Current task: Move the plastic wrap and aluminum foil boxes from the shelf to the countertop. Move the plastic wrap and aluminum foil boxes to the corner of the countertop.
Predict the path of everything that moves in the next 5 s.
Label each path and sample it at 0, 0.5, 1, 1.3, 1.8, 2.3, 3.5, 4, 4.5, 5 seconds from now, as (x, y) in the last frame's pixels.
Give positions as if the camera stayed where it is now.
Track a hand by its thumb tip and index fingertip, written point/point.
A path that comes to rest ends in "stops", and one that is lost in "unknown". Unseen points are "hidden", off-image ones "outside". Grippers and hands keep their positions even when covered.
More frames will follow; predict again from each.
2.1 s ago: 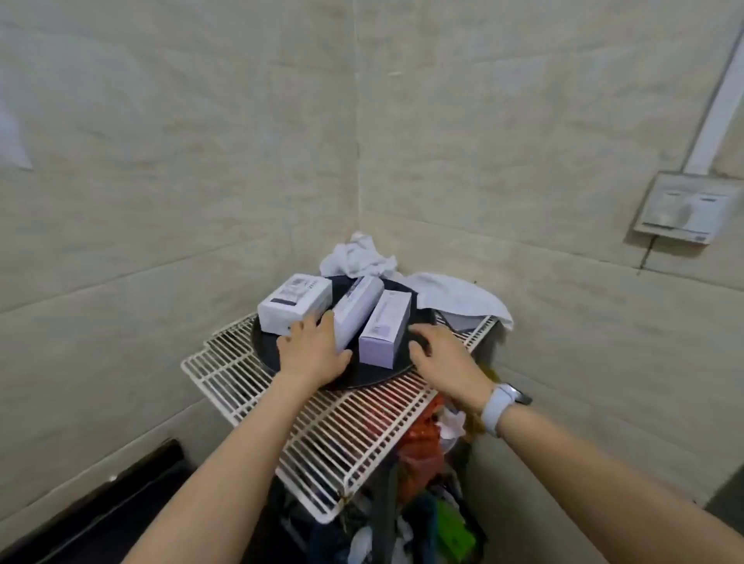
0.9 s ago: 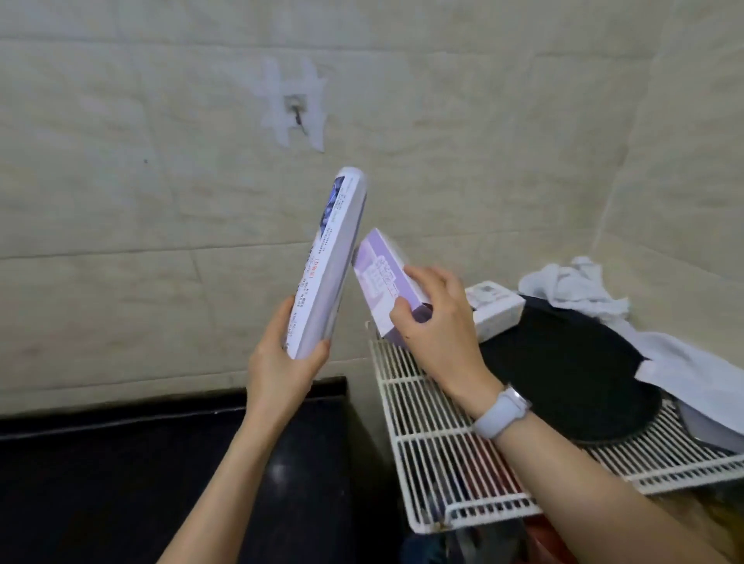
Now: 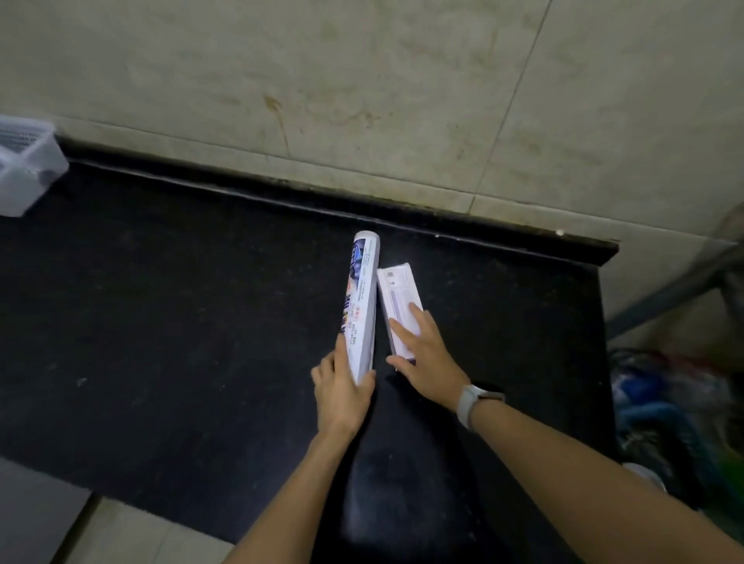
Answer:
thick plastic wrap roll: (359, 312) (360, 307) (369, 252) (369, 252) hidden hidden (355, 310) (360, 307) (358, 307) (303, 340)
printed plastic wrap sleeve: (358, 312) (358, 307) (364, 251) (364, 251) hidden hidden (355, 310) (358, 306) (355, 307) (307, 340)
purple and white foil box: (402, 308) (410, 295) (410, 295) (410, 295) (410, 295) (410, 295) (410, 295) (410, 295) (410, 295) (380, 317)
firm white tissue box: outside outside outside outside outside outside (471, 328) (474, 328) (520, 342) (511, 346)
left hand: (372, 369)/(338, 330) (410, 309)/(393, 277) outside outside outside outside (366, 341)/(354, 302) (380, 362)/(349, 314) (373, 366)/(350, 314) (310, 407)/(279, 348)
right hand: (389, 354)/(390, 316) (474, 295)/(457, 281) outside outside outside outside (478, 329)/(492, 326) (468, 337)/(497, 312) (470, 331)/(484, 301) (373, 359)/(394, 314)

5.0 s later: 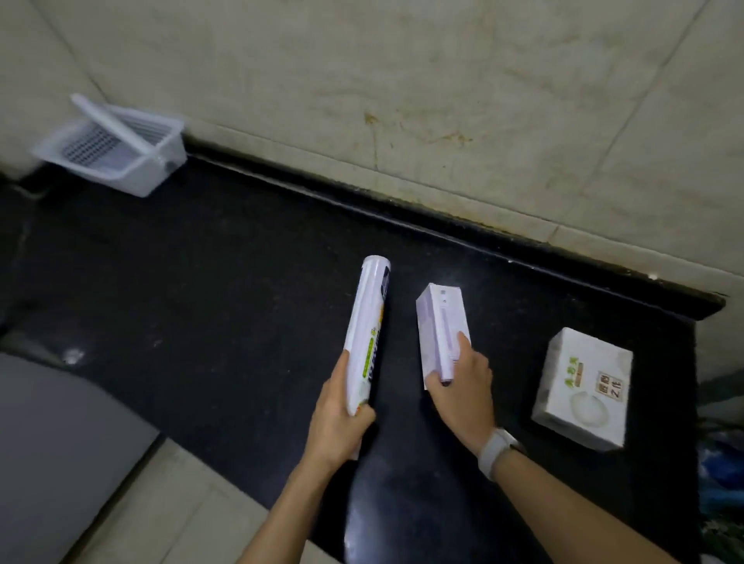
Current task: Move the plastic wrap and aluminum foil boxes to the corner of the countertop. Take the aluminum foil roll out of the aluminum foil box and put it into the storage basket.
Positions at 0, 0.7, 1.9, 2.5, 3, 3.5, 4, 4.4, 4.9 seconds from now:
thick plastic wrap roll: (365, 343) outside outside stops
printed plastic wrap sleeve: (367, 343) outside outside stops
purple and white foil box: (443, 334) (19, 421) (26, 207) (16, 203) outside outside outside outside (2, 213)
left hand: (366, 407)/(345, 346) outside outside outside outside outside (2, 227)/outside (6, 229)/(4, 196) outside
right hand: (432, 374)/(459, 333) outside/(6, 411) (2, 210)/(25, 189) outside/(20, 161) outside outside/(1, 179) outside/(16, 187) outside/(21, 188) (26, 195)/(37, 174)

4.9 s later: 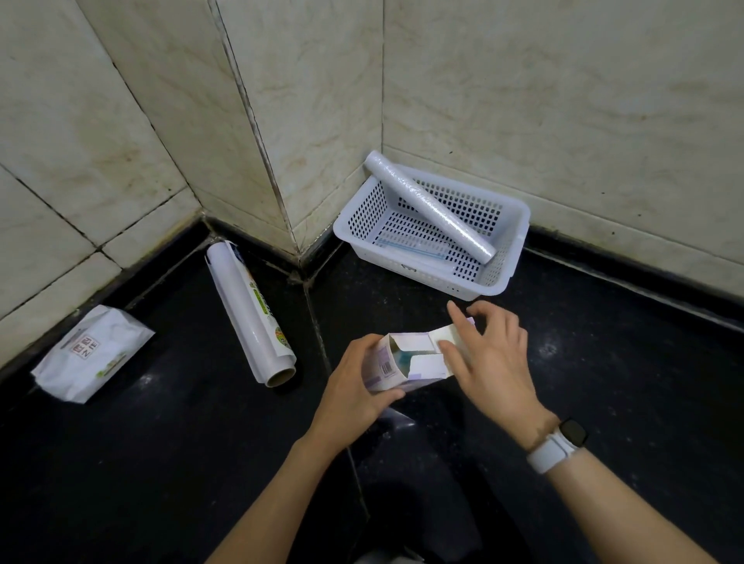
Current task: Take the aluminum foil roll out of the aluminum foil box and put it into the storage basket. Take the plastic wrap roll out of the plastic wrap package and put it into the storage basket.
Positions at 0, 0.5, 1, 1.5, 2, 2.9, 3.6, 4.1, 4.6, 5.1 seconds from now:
purple and white foil box: (401, 363) (397, 361) (402, 362) (400, 360) (410, 372) (364, 369) stops
short white roll: hidden (404, 349) (410, 356) (408, 359) (428, 375) (444, 340) (422, 210) (405, 249) (406, 237) (408, 240)
left hand: (406, 391)/(389, 337) (406, 387)/(383, 330) (418, 410)/(390, 320) (416, 391)/(390, 316) (428, 401)/(422, 343) (412, 368)/(393, 325) (388, 243)/(379, 219) (383, 244)/(374, 236) (382, 245)/(376, 233) (365, 248)/(358, 229)
right hand: (448, 341)/(453, 305) (427, 364)/(425, 374) (415, 379)/(407, 310) (412, 379)/(399, 315) (437, 370)/(411, 354) (475, 325)/(468, 324) (448, 218)/(445, 213) (422, 247)/(418, 246) (429, 256)/(411, 243) (416, 232)/(402, 226)

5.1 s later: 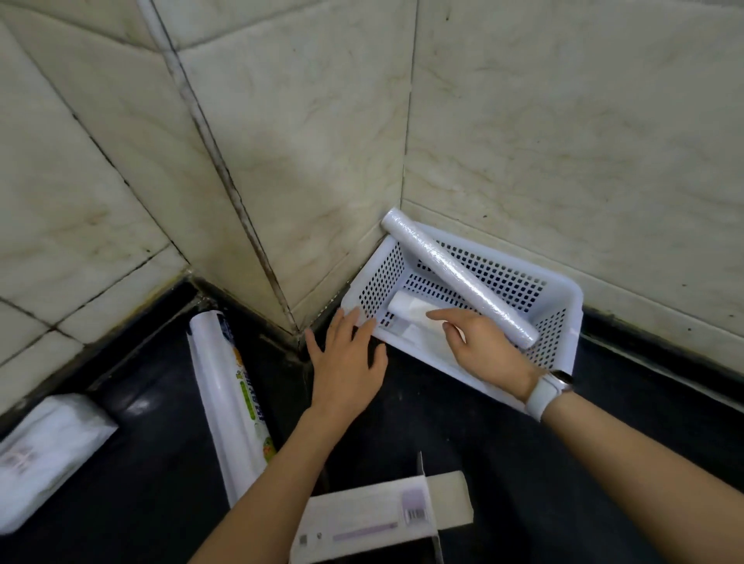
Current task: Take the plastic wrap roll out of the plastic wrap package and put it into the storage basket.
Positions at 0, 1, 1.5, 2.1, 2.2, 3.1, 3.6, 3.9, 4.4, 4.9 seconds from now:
thick plastic wrap roll: (232, 409) (225, 386) (330, 503) (442, 455) (449, 446) (517, 228) (445, 282) (452, 274) (463, 289) (463, 289)
printed plastic wrap sleeve: (241, 406) (231, 387) (302, 459) (288, 432) (290, 421) (272, 420) stops
left hand: (379, 342)/(371, 313) (226, 496)/(177, 425) (265, 491)/(278, 517) (266, 438)/(272, 406) (299, 470)/(291, 404) (412, 328)/(396, 300) (401, 334)/(383, 312) (402, 332)/(383, 296) (520, 480)/(523, 432) outside
right hand: (445, 324)/(427, 312) (272, 415)/(274, 381) (337, 422)/(329, 402) (488, 375)/(461, 379) (491, 365)/(473, 366) (493, 235)/(514, 180) (430, 299)/(437, 262) (452, 295)/(446, 260) (624, 522)/(620, 476) unknown

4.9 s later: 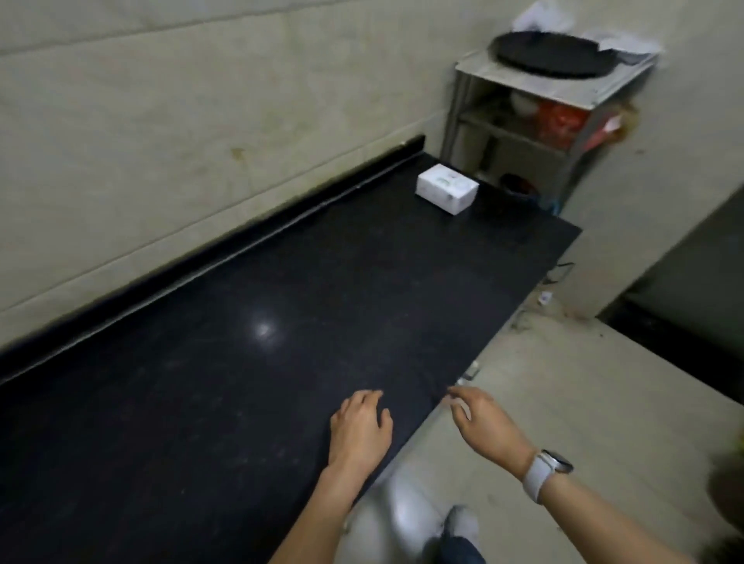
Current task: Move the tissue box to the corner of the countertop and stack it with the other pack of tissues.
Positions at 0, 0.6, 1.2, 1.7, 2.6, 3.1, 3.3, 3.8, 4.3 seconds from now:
firm white tissue box: (446, 188) (446, 188) (446, 182) (468, 204) (534, 514) outside outside outside outside
left hand: (383, 404)/(378, 384) (509, 295)/(502, 285) (480, 188)/(454, 174) (495, 205)/(465, 192) (587, 561)/outside outside outside unknown
right hand: (453, 404)/(445, 389) (574, 311)/(565, 304) (532, 250)/(520, 230) (541, 243)/(523, 229) (535, 491)/(485, 470) outside outside outside outside

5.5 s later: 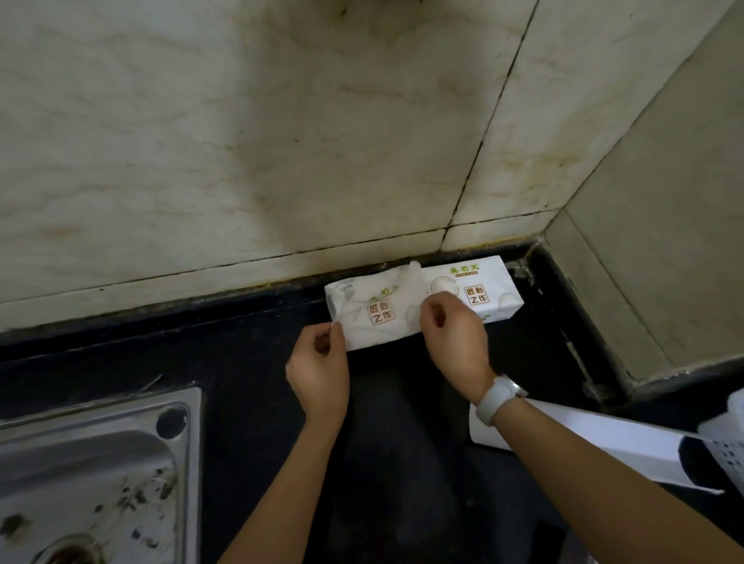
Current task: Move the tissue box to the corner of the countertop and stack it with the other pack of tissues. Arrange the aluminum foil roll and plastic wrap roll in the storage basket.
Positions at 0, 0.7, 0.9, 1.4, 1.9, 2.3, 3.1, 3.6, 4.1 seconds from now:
crumpled soft tissue pack: (379, 307) (472, 271) (475, 278) (470, 271) stops
left hand: (334, 324)/(335, 325) (438, 304)/(431, 288) (446, 317)/(435, 295) (536, 452)/(535, 422) outside outside outside outside outside
right hand: (425, 302)/(423, 310) (516, 280)/(519, 276) (516, 291)/(522, 283) (661, 459)/(644, 440) outside outside outside outside outside

